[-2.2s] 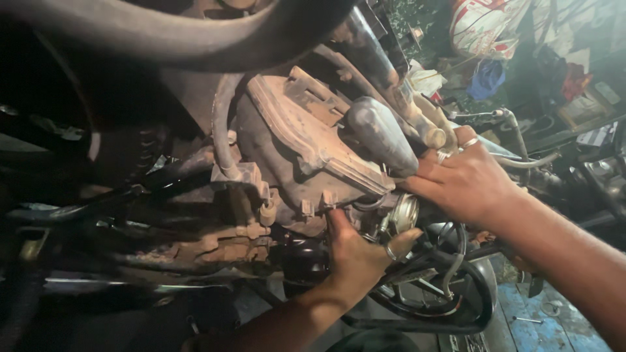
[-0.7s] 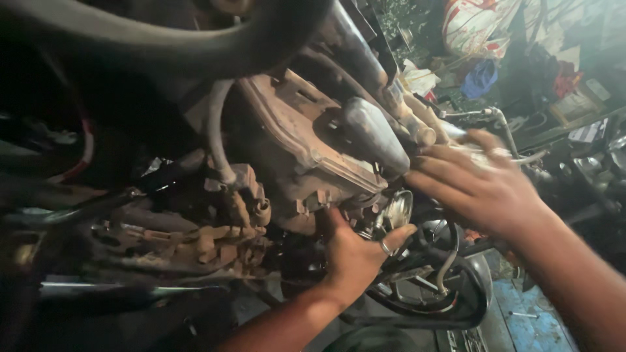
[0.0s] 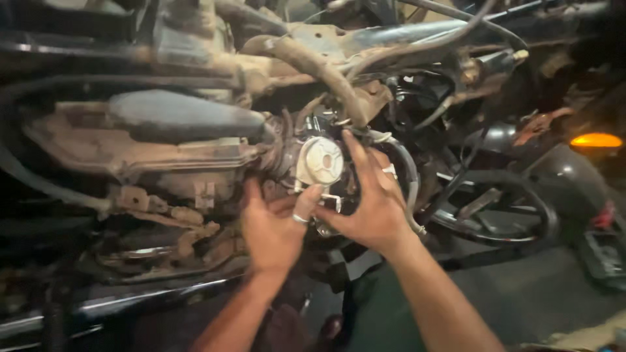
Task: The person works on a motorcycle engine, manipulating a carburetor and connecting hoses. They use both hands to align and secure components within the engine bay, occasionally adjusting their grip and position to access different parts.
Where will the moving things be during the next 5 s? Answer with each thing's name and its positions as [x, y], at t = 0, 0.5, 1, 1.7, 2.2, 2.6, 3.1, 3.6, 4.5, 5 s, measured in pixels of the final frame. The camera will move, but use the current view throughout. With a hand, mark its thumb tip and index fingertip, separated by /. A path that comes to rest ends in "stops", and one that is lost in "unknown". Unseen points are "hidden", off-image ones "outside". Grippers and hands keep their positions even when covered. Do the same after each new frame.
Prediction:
silver metal carburetor: [320, 161] [317, 175] [335, 174] [332, 176] [332, 167] [328, 165] [316, 170] [319, 170] [319, 172] [324, 174]
left hand: [317, 187]/[276, 171] [309, 198]/[273, 174] [332, 136]/[317, 113] [306, 138]/[306, 125] [299, 132]/[297, 123] [363, 160]/[353, 140] [331, 172]/[278, 152] [336, 180]/[270, 170] [337, 175]/[294, 148] [342, 178]/[299, 148]
right hand: [319, 211]/[354, 134] [329, 200]/[342, 144] [340, 188]/[348, 149] [344, 192]/[371, 144] [353, 185]/[369, 143] [350, 186]/[368, 143] [345, 190]/[361, 143] [356, 160]/[345, 130] [373, 126]/[333, 123] outside

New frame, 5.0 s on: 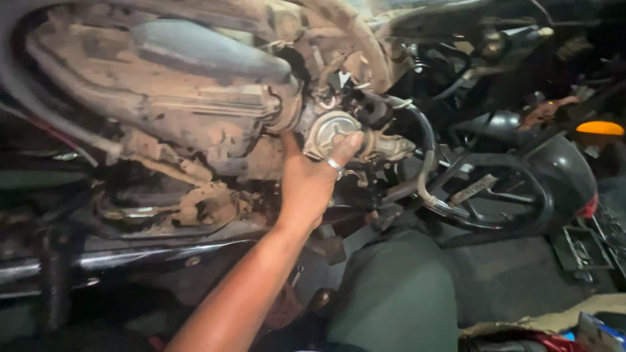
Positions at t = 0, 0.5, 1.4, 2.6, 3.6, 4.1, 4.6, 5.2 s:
left hand: [355, 138]/[311, 108] [352, 139]/[310, 119] [345, 141]/[314, 120] [365, 135]/[334, 119] [358, 141]/[322, 118] [361, 141]/[321, 112] [355, 147]/[307, 112] [354, 140]/[307, 101]
right hand: [475, 350]/[430, 327] outside/[612, 98] [459, 51]/[443, 50] [461, 48]/[457, 46] [454, 49]/[455, 49] [469, 92]/[465, 86] [348, 88]/[317, 75] [348, 91]/[345, 80]

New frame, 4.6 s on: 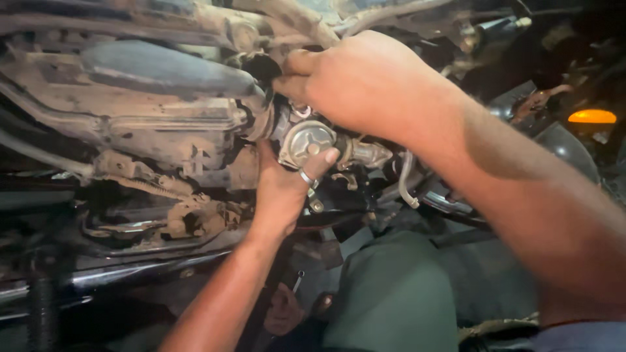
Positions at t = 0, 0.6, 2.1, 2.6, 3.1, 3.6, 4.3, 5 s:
silver metal carburetor: [309, 143] [314, 135] [309, 125] [302, 127] [305, 126] stops
left hand: [333, 152]/[285, 118] [331, 145]/[284, 107] [337, 134]/[281, 114] [332, 138]/[276, 107] [332, 135]/[269, 107] [334, 133]/[265, 106] stops
right hand: [318, 92]/[286, 82] [321, 95]/[318, 83] [315, 93]/[289, 78] [320, 99]/[294, 81] [330, 101]/[295, 86] [340, 81]/[300, 86] [331, 89]/[294, 89] [336, 85]/[299, 86]

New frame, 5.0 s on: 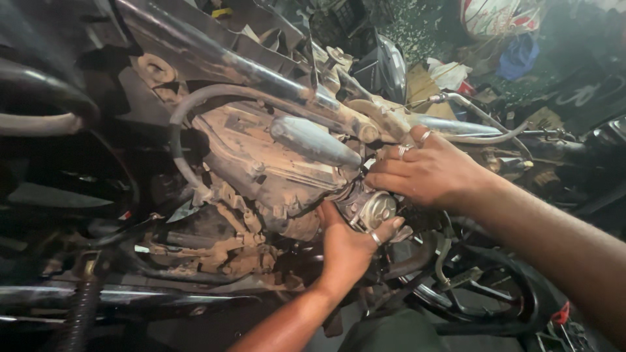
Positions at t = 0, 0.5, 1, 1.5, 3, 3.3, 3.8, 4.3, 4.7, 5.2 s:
silver metal carburetor: [373, 208] [374, 208] [374, 207] [374, 208] [359, 199] [352, 198] [354, 199] [360, 199] [367, 215] [366, 211]
left hand: [398, 222]/[339, 185] [398, 222]/[342, 187] [398, 220]/[341, 184] [399, 220]/[340, 184] [383, 209]/[333, 177] [374, 208]/[330, 173] [375, 209]/[326, 168] [375, 208]/[321, 170] [378, 219]/[326, 186] [386, 223]/[341, 185]
right hand: [403, 186]/[372, 178] [401, 186]/[372, 177] [397, 182]/[372, 173] [396, 181]/[371, 174] [380, 183]/[352, 167] [369, 180]/[346, 169] [368, 183]/[351, 172] [361, 184]/[349, 176] [398, 189]/[376, 183] [392, 183]/[368, 172]

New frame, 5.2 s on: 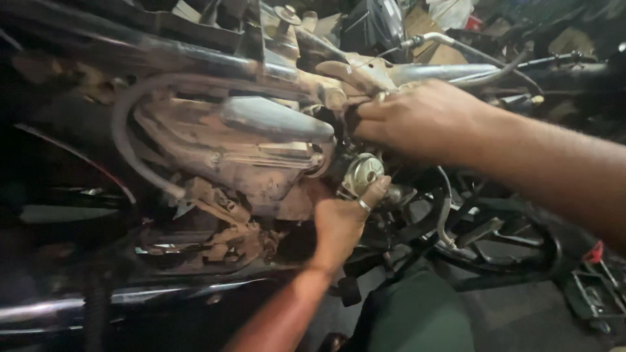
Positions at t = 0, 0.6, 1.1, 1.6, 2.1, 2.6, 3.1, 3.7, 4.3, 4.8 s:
left hand: [386, 184]/[334, 153] [387, 181]/[324, 148] [387, 180]/[328, 149] [387, 179]/[327, 148] [387, 177]/[325, 144] [388, 177]/[323, 144] [388, 176]/[326, 146] [388, 176]/[321, 144] [387, 174]/[327, 146] [387, 174]/[326, 147]
right hand: [386, 141]/[359, 133] [385, 147]/[357, 140] [391, 142]/[349, 141] [379, 142]/[364, 140] [383, 142]/[357, 143] [382, 144]/[361, 137] [376, 148]/[359, 137] [376, 142]/[358, 134] [381, 141]/[349, 136] [372, 142]/[358, 136]

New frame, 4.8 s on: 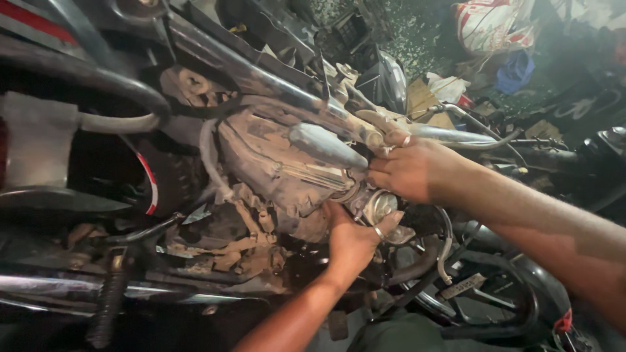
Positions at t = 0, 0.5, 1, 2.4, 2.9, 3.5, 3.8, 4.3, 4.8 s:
left hand: [397, 215]/[345, 183] [397, 214]/[346, 184] [400, 215]/[355, 184] [391, 220]/[347, 186] [394, 216]/[368, 200] [394, 212]/[370, 195] [392, 210]/[375, 194] [395, 216]/[361, 190] [394, 214]/[360, 186]
right hand: [389, 185]/[377, 178] [395, 186]/[383, 178] [397, 183]/[381, 175] [396, 176]/[378, 166] [389, 174]/[382, 162] [417, 186]/[397, 173] [418, 191]/[398, 173] [412, 194]/[392, 176] [396, 180]/[382, 167]

